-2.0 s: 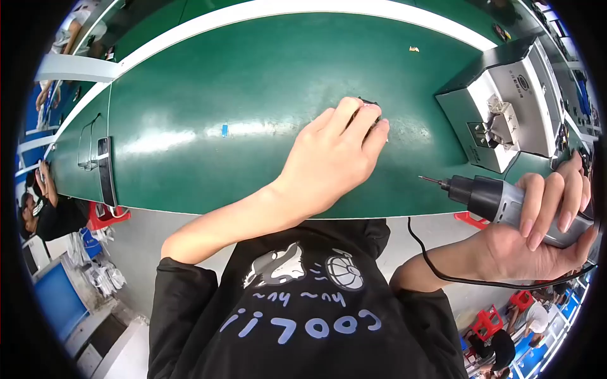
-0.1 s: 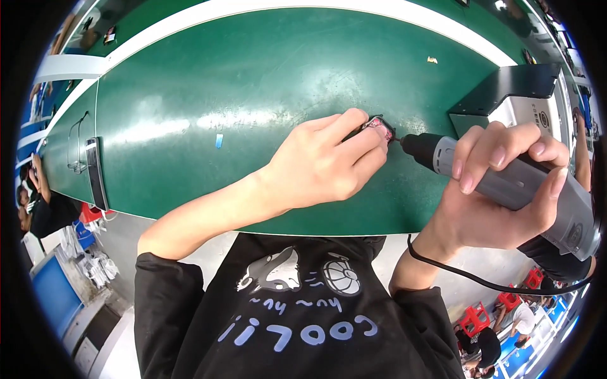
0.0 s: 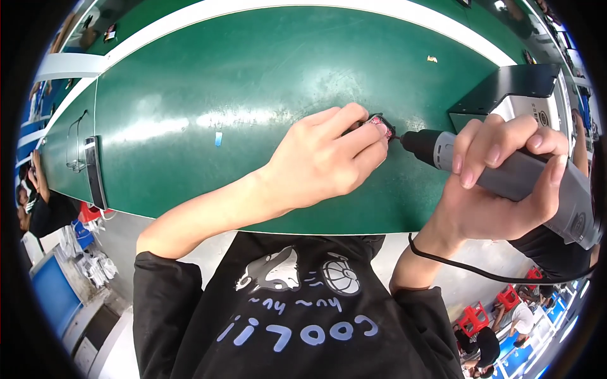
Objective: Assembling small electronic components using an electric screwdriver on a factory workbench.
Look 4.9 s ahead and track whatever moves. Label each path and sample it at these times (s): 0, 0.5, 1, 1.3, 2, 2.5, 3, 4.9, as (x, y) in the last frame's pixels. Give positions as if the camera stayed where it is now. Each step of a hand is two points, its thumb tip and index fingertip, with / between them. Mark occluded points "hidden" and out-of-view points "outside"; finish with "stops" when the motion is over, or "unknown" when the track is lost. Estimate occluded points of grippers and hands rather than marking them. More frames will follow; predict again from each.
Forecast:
grey corded electric screwdriver: (503, 172) (518, 186) (542, 248) (572, 215) (579, 209) (577, 210) (560, 219) (522, 238)
small black smartwatch module: (378, 128) (379, 127) (381, 123) outside outside stops
small black smartwatch module: hidden hidden hidden hidden (125, 24) (127, 19) (336, 120) (375, 157)
left hand: (362, 151)/(378, 137) (363, 155)/(380, 140) (352, 124)/(376, 121) outside (128, 19)/(125, 8) (128, 19)/(129, 6) (327, 138)/(348, 102) (310, 146)/(350, 130)
right hand: (560, 175)/(540, 147) (542, 159)/(519, 139) (573, 285)/(575, 259) unknown

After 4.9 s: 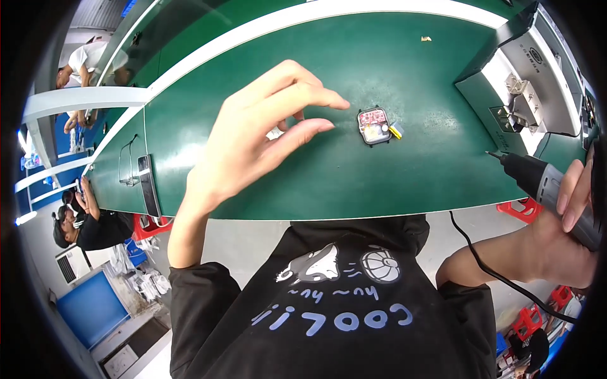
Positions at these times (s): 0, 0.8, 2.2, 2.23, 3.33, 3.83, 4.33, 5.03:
grey corded electric screwdriver: (555, 189) (558, 196) (503, 119) (503, 118) (502, 106) (506, 107) (497, 100) (586, 123)
small black smartwatch module: (374, 126) (376, 127) (396, 121) (396, 121) (402, 119) (403, 120) (400, 120) (377, 116)
left hand: (318, 128)/(342, 105) (357, 129)/(371, 107) (381, 140)/(385, 128) (382, 140)/(385, 128) (384, 143)/(387, 131) (384, 141)/(387, 131) (381, 142)/(390, 129) (367, 122)/(377, 117)

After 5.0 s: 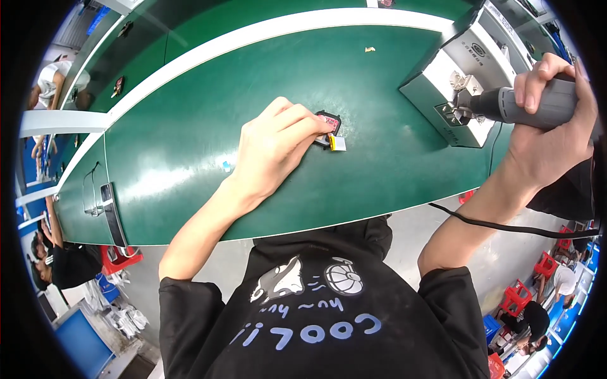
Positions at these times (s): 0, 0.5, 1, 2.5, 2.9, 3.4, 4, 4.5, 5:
grey corded electric screwdriver: (531, 104) (528, 94) (537, 119) (511, 136) (507, 129) (482, 115) (481, 113) (470, 111) (439, 104)
small black smartwatch module: (327, 127) (314, 109) outside stops
small black smartwatch module: hidden hidden hidden (324, 137) (333, 132) (339, 133) (354, 133) (354, 131) (342, 128)
left hand: (318, 134)/(326, 128) (300, 116)/(309, 110) (150, 61)/(135, 54) (311, 145)/(322, 128) (323, 148)/(334, 133) (328, 150)/(334, 140) (344, 155)/(347, 140) (345, 156)/(354, 139) (332, 154)/(343, 136)

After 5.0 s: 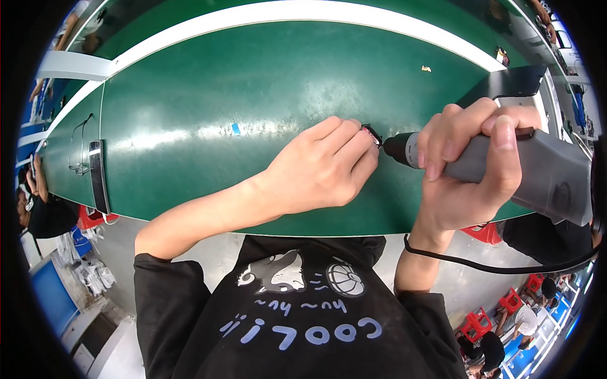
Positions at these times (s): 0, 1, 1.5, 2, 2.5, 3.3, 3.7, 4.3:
grey corded electric screwdriver: (488, 161) (525, 219) (485, 175) (503, 185) (512, 212) (501, 208) (502, 207) (497, 204)
small black smartwatch module: (368, 137) (334, 70) (362, 134) (364, 114) hidden hidden hidden hidden
left hand: (351, 160)/(367, 146) (323, 76)/(333, 68) (343, 147)/(359, 136) (342, 121)/(360, 112) (376, 147)/(388, 114) (380, 164)/(375, 152) (380, 161)/(379, 151) (373, 160)/(370, 149)
right hand: (515, 130)/(494, 122) (560, 216)/(553, 196) (530, 167)/(512, 149) (556, 191)/(539, 166) (561, 224)/(556, 203) (558, 225)/(553, 201) (559, 225)/(553, 202) (558, 221)/(550, 197)

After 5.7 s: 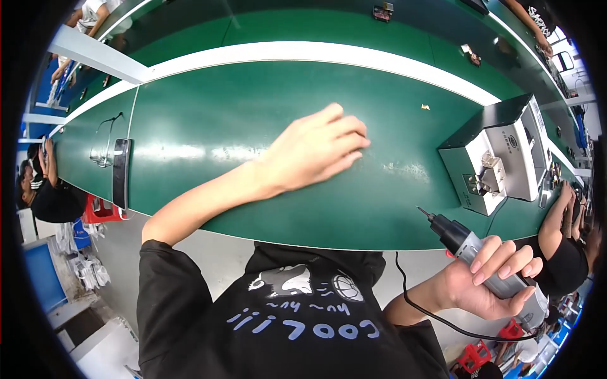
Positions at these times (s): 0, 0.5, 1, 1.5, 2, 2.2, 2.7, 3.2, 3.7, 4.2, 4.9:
grey corded electric screwdriver: (488, 265) (491, 273) (486, 256) (480, 239) (477, 234) (478, 230) (484, 220) (545, 204) (545, 193) (536, 231) (530, 242)
small black smartwatch module: hidden (395, 189) (393, 190) (392, 190) (393, 189) (393, 190) (390, 189) (390, 189) (390, 189) (283, 29) (283, 29)
left hand: (345, 148)/(354, 134) (374, 202)/(383, 195) (377, 206)/(384, 196) (379, 201)/(385, 198) (378, 205)/(388, 195) (378, 205)/(388, 195) (376, 202)/(383, 198) (379, 200)/(381, 196) (380, 198)/(379, 199) (259, 19)/(252, 6) (129, 81)/(127, 65)
right hand: (530, 297)/(526, 272) (530, 311)/(527, 281) (525, 281)/(519, 253) (512, 247)/(505, 225) (509, 238)/(502, 218) (507, 225)/(499, 210) (511, 214)/(499, 201) (586, 207)/(573, 191) (579, 180)/(560, 176) (567, 224)/(560, 218) (558, 231)/(552, 223)

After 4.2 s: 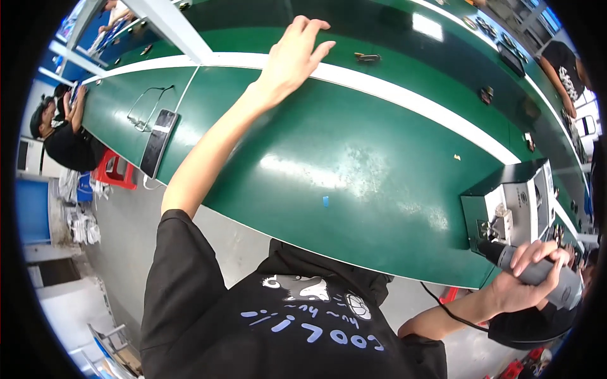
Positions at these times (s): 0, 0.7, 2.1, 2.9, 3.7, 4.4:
grey corded electric screwdriver: (531, 268) (525, 276) (505, 304) (499, 296) (499, 281) (461, 214)
small black smartwatch module: (367, 58) (367, 58) (379, 75) (389, 51) (389, 51) hidden
small black smartwatch module: hidden hidden (346, 183) (345, 182) (375, 197) (376, 201)
left hand: (328, 43)/(325, 29) (177, 62)/(179, 47) (377, 88)/(381, 63) (348, 199)/(357, 184) (366, 206)/(378, 197) (368, 212)/(371, 202)
right hand: (558, 263)/(552, 258) (550, 268)/(545, 263) (534, 311)/(528, 298) (532, 300)/(526, 287) (533, 284)/(528, 268) (496, 203)/(483, 189)

